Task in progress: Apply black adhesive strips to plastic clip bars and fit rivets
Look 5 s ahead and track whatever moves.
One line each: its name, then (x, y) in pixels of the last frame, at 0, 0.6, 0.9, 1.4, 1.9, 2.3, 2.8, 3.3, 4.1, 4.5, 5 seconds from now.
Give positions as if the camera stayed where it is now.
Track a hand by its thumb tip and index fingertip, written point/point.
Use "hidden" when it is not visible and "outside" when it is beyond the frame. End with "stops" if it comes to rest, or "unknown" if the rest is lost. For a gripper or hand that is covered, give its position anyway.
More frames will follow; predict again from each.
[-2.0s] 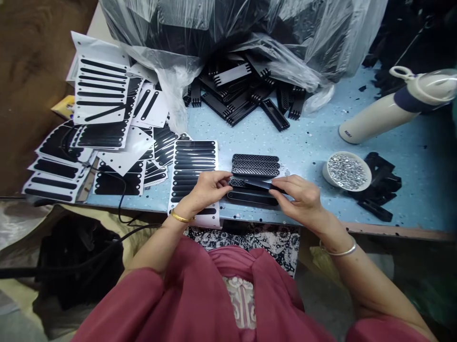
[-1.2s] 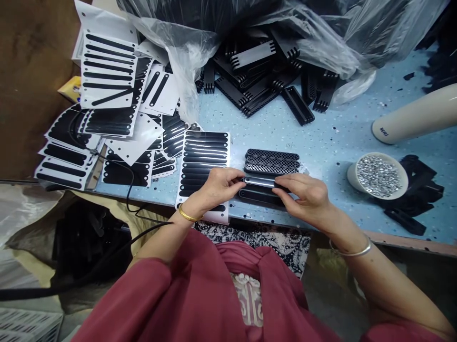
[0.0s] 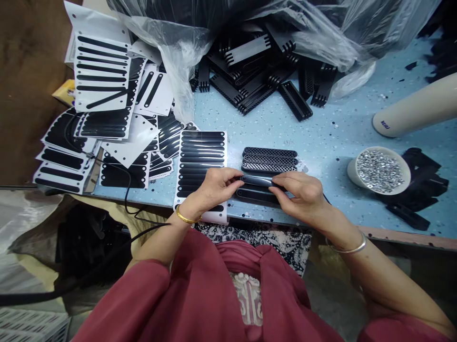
black adhesive strip: (262, 181) (262, 181) (264, 180) (267, 180) (267, 180) (267, 182) (268, 181) (268, 183) (283, 187) (271, 183) (269, 182)
patterned plastic clip bar: (262, 182) (262, 182) (264, 181) (267, 181) (267, 181) (267, 183) (267, 182) (267, 184) (283, 188) (270, 184) (269, 183)
thin black pick tool: (326, 198) (326, 198) (326, 198) (326, 198) (326, 198) hidden hidden hidden (326, 195) (331, 192) (310, 192)
left hand: (243, 182)/(246, 179) (241, 183)/(246, 178) (241, 182)/(246, 181) (244, 184)/(250, 176) (243, 182)/(247, 174) (242, 184)/(251, 181) (242, 183)/(250, 181) (243, 184)/(251, 181) (267, 202)/(276, 201) (291, 189)/(291, 192) (290, 190)/(287, 191)
right hand: (274, 186)/(270, 185) (274, 186)/(268, 185) (274, 186)/(269, 185) (275, 186)/(270, 185) (274, 185)/(270, 185) (272, 187)/(269, 184) (274, 189)/(270, 184) (276, 190)/(271, 183) (327, 194)/(328, 194) (331, 196)/(326, 199) (317, 195)/(303, 192)

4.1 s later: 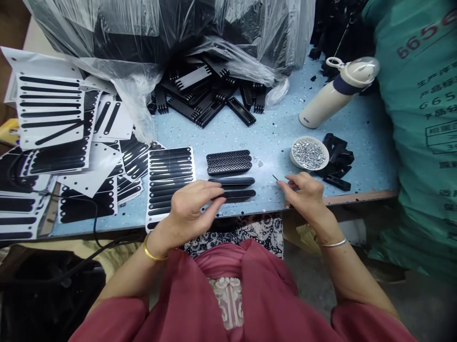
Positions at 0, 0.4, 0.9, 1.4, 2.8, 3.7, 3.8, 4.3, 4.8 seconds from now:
thin black pick tool: (278, 181) (281, 178) (261, 181) (258, 180) (280, 174) stops
left hand: (222, 195)/(228, 192) (247, 183)/(249, 185) (248, 183)/(247, 185) (248, 183)/(246, 186) (247, 185)/(248, 185) (217, 190)/(228, 191) stops
right hand: (278, 181)/(280, 180) (281, 181)/(279, 185) (267, 182)/(257, 183) (260, 179)/(256, 185) (270, 178)/(267, 179) (249, 178)/(254, 182) (249, 177)/(254, 182) (251, 176)/(256, 183) (252, 176)/(258, 184)

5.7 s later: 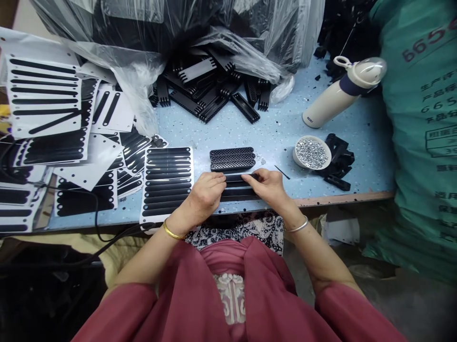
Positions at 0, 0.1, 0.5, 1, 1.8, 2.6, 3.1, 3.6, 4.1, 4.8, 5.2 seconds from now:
black adhesive strip: hidden hidden hidden hidden (171, 227) (220, 159) (256, 166) (235, 171) (240, 174) (284, 150) (267, 156)
white sheet of black strips: (168, 187) (168, 187) (172, 189) (178, 197) (183, 217) (180, 202) (173, 196) stops
left hand: (222, 186)/(231, 187) (217, 189)/(225, 188) (136, 218)/(134, 228) (155, 234)/(156, 230) (157, 239)/(160, 230) (158, 230)/(157, 228) (208, 183)/(210, 180) (218, 177)/(217, 179) (225, 173)/(221, 177) (202, 161)/(201, 165) (212, 169)/(211, 163)
right hand: (245, 175)/(253, 182) (247, 173)/(254, 185) (253, 173)/(253, 177) (187, 226)/(177, 226) (172, 229)/(166, 225) (219, 172)/(220, 165) (257, 168)/(259, 171) (248, 176)/(251, 178) (249, 178)/(245, 171) (288, 162)/(288, 154) (271, 162)/(268, 156)

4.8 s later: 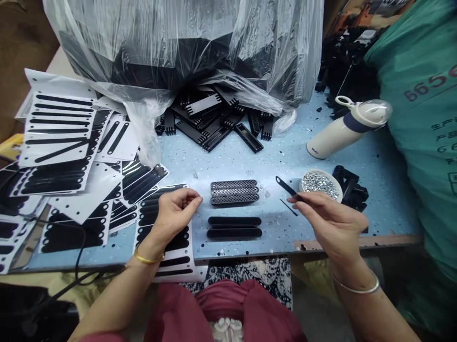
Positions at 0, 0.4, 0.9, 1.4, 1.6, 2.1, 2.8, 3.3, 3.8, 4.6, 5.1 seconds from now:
black adhesive strip: (291, 191) (273, 196) (253, 207) (234, 204) (234, 204) (233, 204) (233, 204) (236, 204) stops
left hand: (202, 198)/(201, 200) (212, 204)/(212, 197) (214, 208)/(216, 202) (212, 209)/(216, 204) (212, 209)/(216, 204) (212, 208)/(216, 204) (213, 208)/(219, 203) (235, 240)/(235, 212) (232, 234)/(236, 211) (232, 231)/(238, 210) (243, 240)/(247, 214)
right hand: (296, 205)/(297, 198) (277, 201)/(274, 196) (258, 209)/(254, 207) (242, 208)/(238, 207) (242, 208)/(238, 207) (241, 207)/(238, 206) (242, 206)/(237, 206) (243, 206)/(238, 205) (243, 208)/(238, 204) stops

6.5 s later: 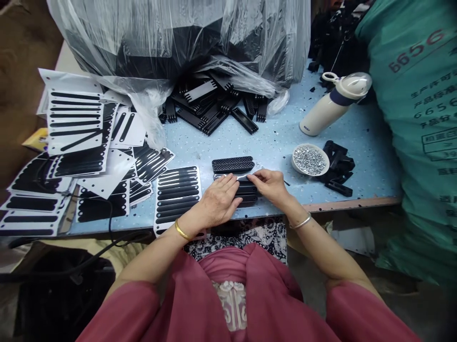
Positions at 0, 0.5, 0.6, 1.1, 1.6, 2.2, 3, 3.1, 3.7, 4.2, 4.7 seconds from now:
black adhesive strip: hidden hidden hidden hidden hidden (181, 225) (260, 163) (236, 172) (236, 180) (260, 173) (251, 174)
white sheet of black strips: (178, 204) (181, 205) (182, 205) (189, 214) (195, 215) (194, 224) (184, 211) stops
left hand: (241, 198)/(243, 183) (154, 227)/(153, 235) (158, 230)/(159, 236) (162, 241)/(166, 234) (166, 246)/(171, 242) (169, 238)/(171, 230) (197, 192)/(202, 187) (210, 183)/(215, 179) (231, 179)/(228, 181) (211, 170)/(210, 170) (215, 178)/(216, 171)
right hand: (250, 174)/(251, 179) (226, 207)/(213, 201) (193, 223)/(178, 218) (187, 238)/(181, 235) (179, 226)/(175, 224) (172, 232)/(171, 228) (258, 168)/(263, 170) (252, 172)/(257, 173) (233, 186)/(237, 179) (250, 174)/(249, 171) (250, 175)/(250, 174)

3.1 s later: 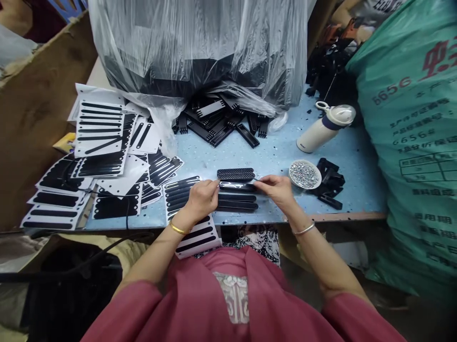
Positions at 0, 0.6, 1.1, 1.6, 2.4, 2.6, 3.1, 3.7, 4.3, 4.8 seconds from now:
black adhesive strip: (240, 181) (239, 189) (261, 184) (253, 184) (236, 182) stops
left hand: (216, 190)/(221, 186) (235, 187)/(232, 189) (218, 178)/(217, 178) (220, 185)/(221, 179) (220, 186)/(221, 182) stops
right hand: (253, 182)/(258, 183) (237, 194)/(241, 187) (252, 184)/(251, 181) (251, 185)/(252, 184) (240, 183)/(239, 182) stops

